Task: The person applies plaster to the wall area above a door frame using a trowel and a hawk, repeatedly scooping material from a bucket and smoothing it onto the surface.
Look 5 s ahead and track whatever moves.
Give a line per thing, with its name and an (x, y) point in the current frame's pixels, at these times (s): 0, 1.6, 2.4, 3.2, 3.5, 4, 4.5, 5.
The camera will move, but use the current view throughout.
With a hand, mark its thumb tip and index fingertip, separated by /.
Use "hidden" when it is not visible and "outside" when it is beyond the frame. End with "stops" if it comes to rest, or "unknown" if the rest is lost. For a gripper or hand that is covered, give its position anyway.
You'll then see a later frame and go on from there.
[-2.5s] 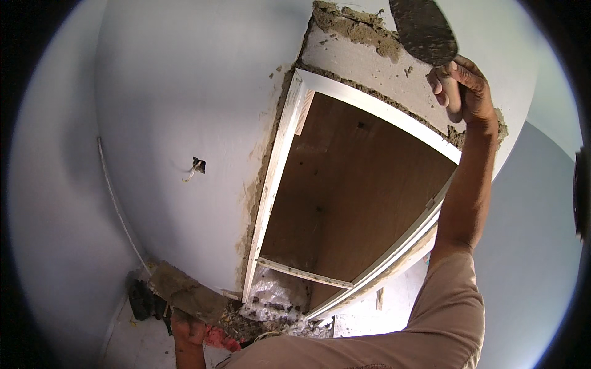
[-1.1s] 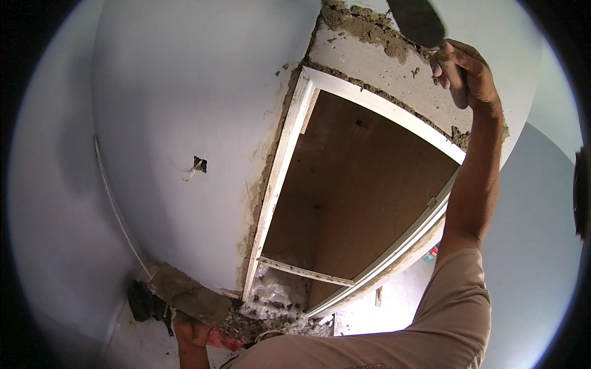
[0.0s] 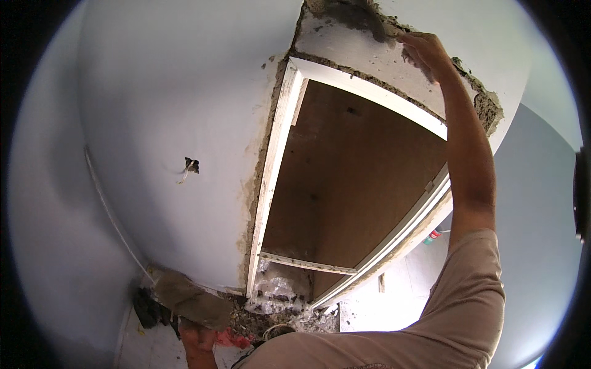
pointed steel trowel with wooden handle: (365, 18) (388, 20) (370, 15) (362, 9) (360, 8) (354, 13) stops
right hand: (401, 36)/(399, 40) (416, 31)/(418, 36) (395, 29)/(391, 38) (387, 29)/(388, 27) (385, 32)/(387, 29) (374, 38)/(377, 30) (377, 29)/(380, 24) (373, 30)/(377, 23)

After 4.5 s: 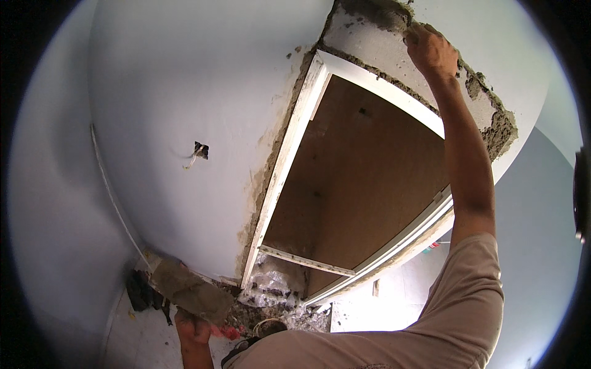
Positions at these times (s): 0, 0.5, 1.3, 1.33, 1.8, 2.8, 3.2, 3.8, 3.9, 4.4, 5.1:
pointed steel trowel with wooden handle: (391, 11) (390, 12) (389, 9) (388, 9) (398, 26) (404, 22) (395, 17) (402, 19) (402, 20) (419, 30) (440, 42)
right hand: (411, 35)/(413, 30) (407, 36)/(411, 29) (406, 24)/(412, 24) (407, 22)/(414, 22) (418, 41)/(422, 55) (427, 50)/(430, 46) (412, 41)/(417, 38) (416, 44)/(423, 38) (420, 46)/(426, 40) (433, 56)/(440, 51) (446, 66)/(453, 61)

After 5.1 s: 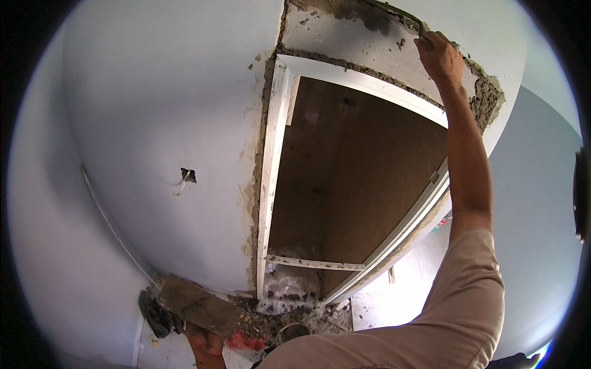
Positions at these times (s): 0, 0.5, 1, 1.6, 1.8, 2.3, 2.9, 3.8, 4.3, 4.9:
pointed steel trowel with wooden handle: (404, 17) (417, 29) (300, 291) (335, 243) (366, 191) (410, 18) (410, 30) (334, 2) (412, 20) (408, 21)
rectangular plastering hawk: (199, 306) (215, 298) (253, 279) (293, 259) (275, 265) (219, 300) (214, 310) (218, 315) (209, 318) (216, 307)
left hand: (193, 313)/(197, 299) (204, 308)/(211, 293) (245, 283)/(256, 273) (281, 269)/(290, 255) (266, 273)/(273, 258) (206, 306)/(215, 292) (206, 320)/(212, 305) (209, 324)/(215, 308) (199, 328)/(206, 311) (205, 316)/(211, 301)
right hand: (416, 41)/(422, 34) (423, 61)/(426, 53) (343, 290)/(340, 285) (377, 261)/(374, 248) (418, 222)/(414, 200) (451, 44)/(439, 53) (437, 56)/(436, 58) (365, 21)/(363, 30) (436, 43)/(436, 46) (435, 47)/(425, 53)

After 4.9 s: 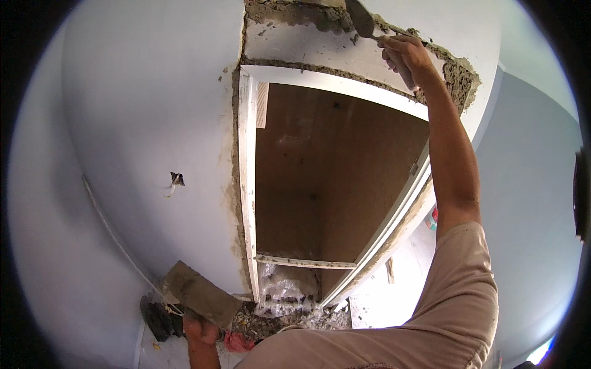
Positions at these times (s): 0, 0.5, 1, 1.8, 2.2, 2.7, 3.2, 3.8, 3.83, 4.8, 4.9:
pointed steel trowel with wooden handle: (361, 20) (363, 32) (436, 31) (387, 33) (383, 26) (372, 21) (374, 22) (384, 40) (387, 41) (406, 52) (415, 61)
left hand: (191, 303)/(197, 289) (188, 304)/(196, 291) (189, 304)/(196, 290) (193, 302)/(200, 288) (191, 300)/(200, 288) (192, 302)/(199, 291) (191, 301)/(199, 290) (195, 299)/(201, 285) (194, 299)/(201, 284) (203, 298)/(211, 287) (205, 300)/(211, 289)
right hand: (389, 40)/(382, 48) (388, 47)/(387, 50) (464, 56)/(454, 54) (411, 56)/(416, 53) (402, 48)/(407, 42) (388, 40)/(393, 33) (388, 41)/(393, 36) (407, 51)/(409, 62) (410, 55)/(412, 65) (423, 75)/(423, 79) (432, 82)/(435, 84)

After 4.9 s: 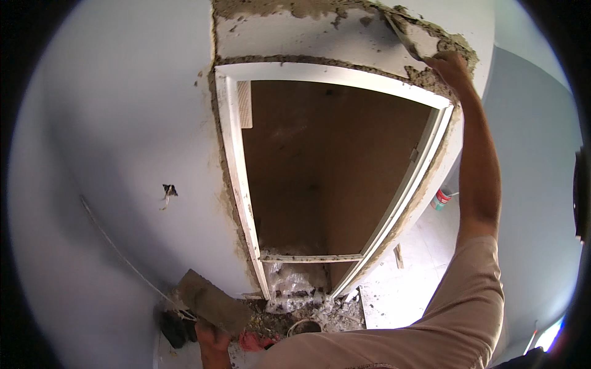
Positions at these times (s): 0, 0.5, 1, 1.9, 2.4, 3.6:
pointed steel trowel with wooden handle: (404, 39) (339, 19) (275, 297) (226, 42) (232, 53) (282, 278)
rectangular plastering hawk: (213, 303) (221, 292) (232, 277) (210, 352) outside outside
left hand: (209, 312)/(214, 300) (210, 296)/(221, 283) (222, 281)/(229, 269) (203, 355)/(203, 350) outside outside
right hand: (424, 59)/(428, 62) (351, 44)/(342, 60) (305, 286)/(304, 279) (261, 64)/(245, 74) (264, 46)/(275, 53) (297, 284)/(300, 279)

